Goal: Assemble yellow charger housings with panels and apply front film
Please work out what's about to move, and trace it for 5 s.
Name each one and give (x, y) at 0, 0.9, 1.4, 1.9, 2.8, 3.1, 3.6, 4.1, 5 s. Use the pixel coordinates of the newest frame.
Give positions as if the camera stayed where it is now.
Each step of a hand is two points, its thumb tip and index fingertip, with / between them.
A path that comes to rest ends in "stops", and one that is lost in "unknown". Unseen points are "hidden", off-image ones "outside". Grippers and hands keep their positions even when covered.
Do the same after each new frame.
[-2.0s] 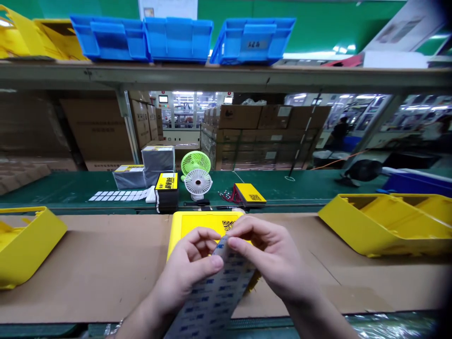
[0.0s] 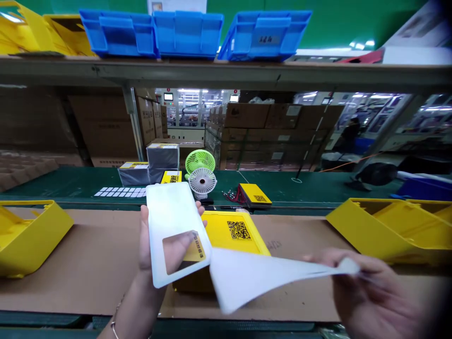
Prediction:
yellow housing with QR panel: (226, 243) (226, 243) (226, 243) (226, 243) (226, 243) (226, 243) (226, 243) (222, 260) (323, 225)
yellow and black printed front film: (177, 233) (194, 247) (232, 239) (223, 231) (221, 234) (217, 233) (216, 233) (219, 234) hidden
left hand: (147, 205)/(182, 194) (166, 219)/(193, 203) (215, 269)/(216, 212) (218, 260)/(215, 221) (211, 245)/(203, 214) (213, 252)/(209, 215) (214, 251)/(210, 214) (176, 271)/(174, 243) (226, 259)/(227, 256)
right hand: (339, 271)/(339, 264) (298, 280)/(319, 258) (267, 241)/(263, 215) (256, 251)/(252, 233) (230, 213)/(227, 208) (227, 245)/(221, 215) (229, 250)/(224, 217) (254, 274)/(248, 262) (306, 240)/(306, 226)

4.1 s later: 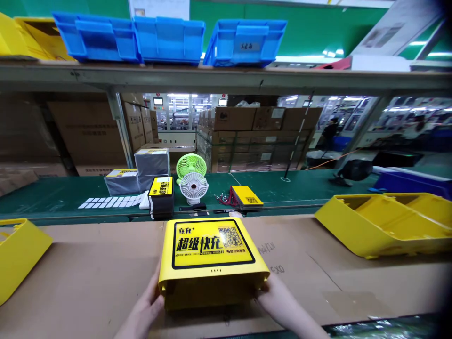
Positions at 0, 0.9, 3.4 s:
yellow housing with QR panel: (213, 273) (312, 225) (320, 227)
left hand: (165, 290)/(164, 257) (219, 269)/(220, 264) (225, 275)/(224, 273)
right hand: (248, 283)/(241, 270) (297, 241)/(296, 227) (243, 199)/(250, 187)

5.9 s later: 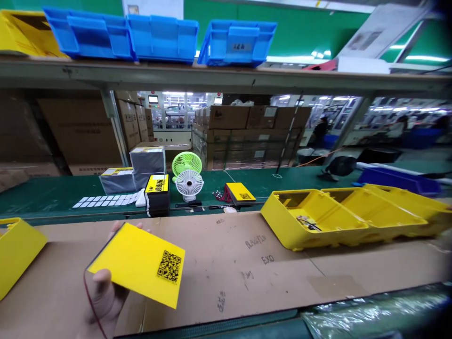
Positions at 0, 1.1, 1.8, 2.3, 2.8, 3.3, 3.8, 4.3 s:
yellow QR panel with wire: (140, 264) (148, 263) (259, 230) (267, 215) (226, 213) (195, 214) (201, 219) (192, 232)
yellow housing with circuit board: (16, 252) (16, 252) outside (29, 272) (167, 266) (200, 284) stops
left hand: (96, 264)/(120, 232) (114, 263)/(128, 231) (23, 233)/(24, 233) (115, 245)/(107, 230) (147, 229)/(148, 213) (172, 218)/(174, 208) (173, 223)/(178, 219) (179, 227)/(186, 226)

